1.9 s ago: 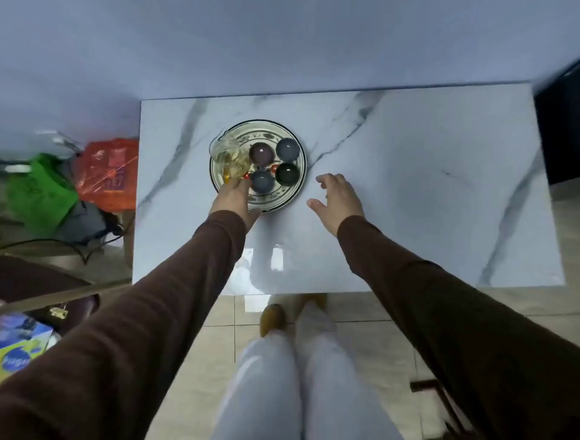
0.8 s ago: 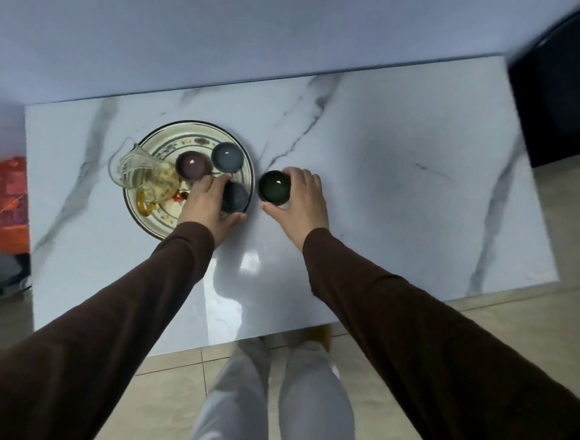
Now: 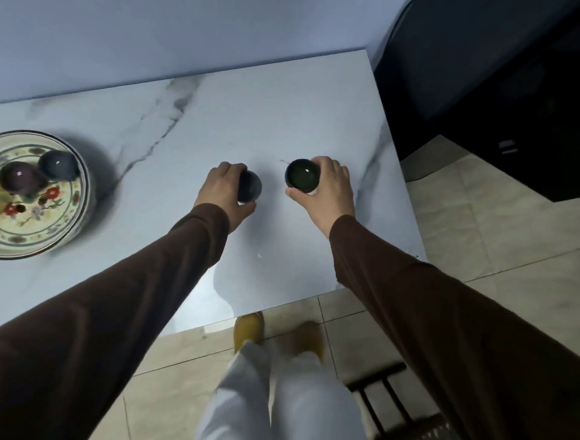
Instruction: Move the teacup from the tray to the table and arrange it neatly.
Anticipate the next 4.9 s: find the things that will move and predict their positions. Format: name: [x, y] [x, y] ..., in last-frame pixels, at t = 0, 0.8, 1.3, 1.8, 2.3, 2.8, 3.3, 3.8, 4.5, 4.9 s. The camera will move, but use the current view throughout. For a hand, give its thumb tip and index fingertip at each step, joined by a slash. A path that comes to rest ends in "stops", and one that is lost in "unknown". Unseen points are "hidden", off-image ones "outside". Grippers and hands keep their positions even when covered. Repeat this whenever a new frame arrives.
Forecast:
gray teacup: [247, 186] [275, 163] stops
dark green teacup: [303, 175] [315, 152] stops
reddish-brown teacup: [22, 178] [22, 178] [22, 178] [22, 178] [22, 178] [24, 175] [26, 172] [25, 173] [199, 229] [261, 218]
blue-gray teacup: [59, 166] [59, 166] [59, 166] [59, 166] [59, 166] [59, 166] [62, 164] [68, 167] [246, 231] [307, 217]
left hand: [253, 203]/[243, 169] [281, 177]/[274, 149] [271, 182]/[265, 144] [189, 223]/[176, 189] [65, 236]/[46, 201] [33, 205]/outside [38, 184]/[7, 157] [42, 194]/[17, 158] [207, 254]/[198, 213] [269, 241]/[258, 199]
right hand: [287, 188]/[311, 166] [309, 164]/[322, 143] [311, 162]/[322, 134] [230, 202]/[229, 174] [118, 210]/[119, 190] [57, 190]/[72, 170] [54, 184]/[63, 146] [51, 186]/[68, 151] [229, 249]/[252, 217] [293, 230]/[314, 204]

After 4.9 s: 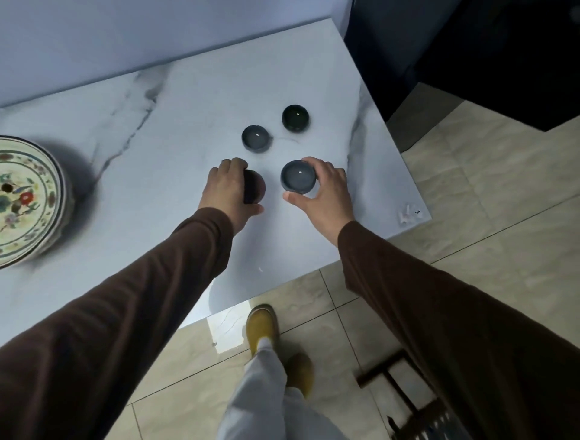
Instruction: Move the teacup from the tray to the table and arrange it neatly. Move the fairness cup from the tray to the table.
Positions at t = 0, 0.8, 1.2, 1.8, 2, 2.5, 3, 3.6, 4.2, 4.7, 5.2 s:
reddish-brown teacup: [250, 186] [276, 170] stops
blue-gray teacup: [298, 177] [314, 152] stops
glass fairness cup with yellow handle: outside outside outside outside outside outside outside outside outside [123, 229] [249, 206]
left hand: [262, 209]/[244, 167] [288, 186]/[274, 159] [288, 185]/[277, 156] [231, 218]/[212, 184] [168, 250]/[148, 213] [37, 300]/[16, 262] outside outside outside [76, 270]/[79, 233] [207, 235]/[207, 203]
right hand: [285, 191]/[302, 162] [309, 166]/[314, 138] [310, 168]/[315, 140] [268, 182]/[263, 160] [207, 215]/[203, 193] [79, 253]/[80, 233] outside outside outside [113, 272]/[104, 289] [261, 234]/[252, 250]

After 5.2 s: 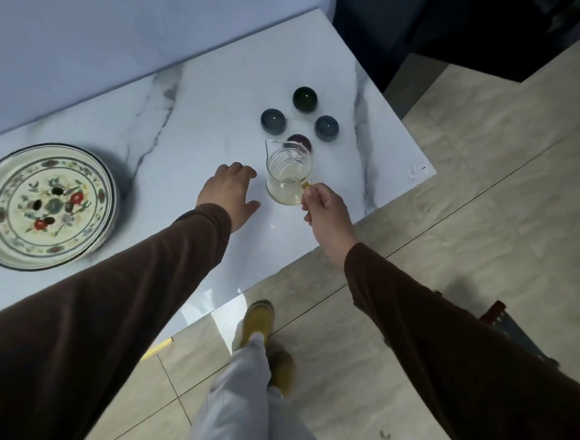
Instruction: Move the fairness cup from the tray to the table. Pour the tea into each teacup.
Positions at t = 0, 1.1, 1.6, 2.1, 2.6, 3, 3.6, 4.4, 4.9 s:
glass fairness cup with yellow handle: [288, 172] [315, 90] [302, 82] [294, 81] [295, 84] [299, 85] [295, 79] [286, 78] [285, 76]
left hand: [257, 201]/[251, 174] [288, 127]/[272, 107] [283, 125]/[259, 111] [284, 127]/[262, 107] [284, 127]/[265, 107] stops
right hand: [309, 188]/[303, 204] [348, 82]/[349, 96] [333, 59]/[333, 70] [315, 63]/[315, 68] [308, 70]/[309, 72] [307, 75]/[308, 77] [299, 72]/[298, 69] [289, 74]/[290, 69] [288, 73]/[287, 66]

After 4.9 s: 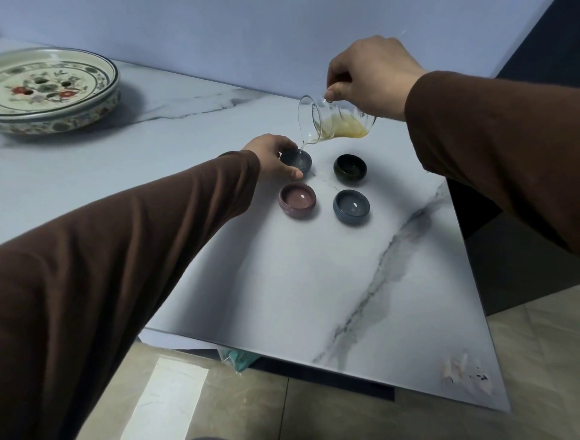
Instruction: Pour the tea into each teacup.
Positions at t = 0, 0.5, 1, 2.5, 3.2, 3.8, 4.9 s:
glass fairness cup with yellow handle: [335, 120] [334, 117] [345, 138] [343, 167] [337, 153] [334, 150] [413, 141]
left hand: [302, 175]/[296, 151] [302, 175]/[297, 150] [300, 177]/[289, 143] [305, 216]/[300, 188] [305, 216]/[296, 187] [305, 216]/[296, 187] [351, 170]/[341, 137]
right hand: [325, 88]/[332, 87] [325, 85]/[332, 83] [352, 100]/[351, 108] [341, 137]/[344, 134] [337, 119]/[341, 116] [333, 112]/[338, 110] [425, 104]/[424, 113]

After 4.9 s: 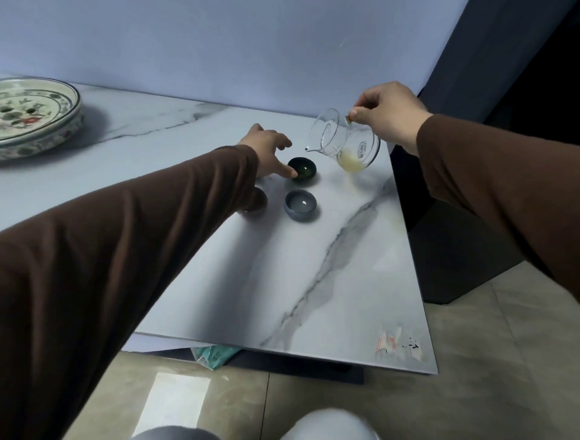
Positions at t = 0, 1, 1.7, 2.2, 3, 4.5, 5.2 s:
glass fairness cup with yellow handle: [345, 142] [322, 135] [320, 131] [332, 135] [342, 163] [312, 163] [311, 165]
left hand: [297, 172]/[289, 142] [303, 178]/[298, 160] [303, 177]/[298, 159] [303, 178]/[297, 159] [306, 206]/[296, 179] [303, 216]/[295, 193] [303, 216]/[295, 194]
right hand: [349, 109]/[352, 117] [322, 112]/[325, 111] [321, 107]/[325, 105] [332, 113]/[337, 112] [347, 134]/[348, 139] [317, 156]/[319, 155] [325, 157]/[324, 162]

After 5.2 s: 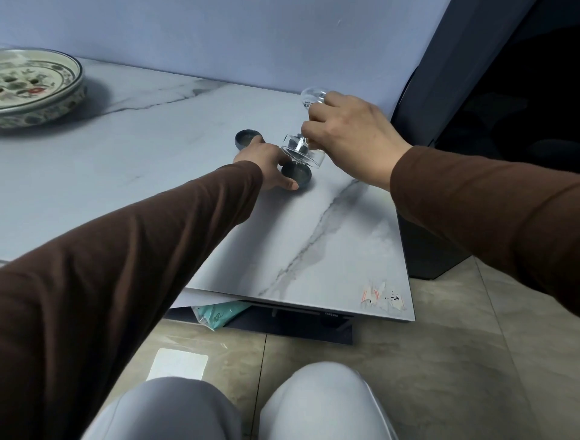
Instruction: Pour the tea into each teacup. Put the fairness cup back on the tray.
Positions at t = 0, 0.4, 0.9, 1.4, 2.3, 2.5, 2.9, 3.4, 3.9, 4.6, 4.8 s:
glass fairness cup with yellow handle: [306, 132] [308, 133] [317, 149] [340, 147] [267, 125] [248, 118] [204, 57] outside outside outside outside
left hand: [299, 185]/[291, 165] [299, 185]/[293, 165] [298, 185]/[292, 165] [299, 186]/[289, 157] [224, 151]/[223, 141] [207, 145]/[207, 135] [158, 98]/[158, 95] outside outside outside outside
right hand: [319, 124]/[318, 130] [319, 126]/[319, 130] [319, 135]/[323, 131] [348, 119]/[351, 126] [302, 97]/[296, 115] [279, 93]/[273, 109] [244, 41]/[240, 53] outside outside outside outside

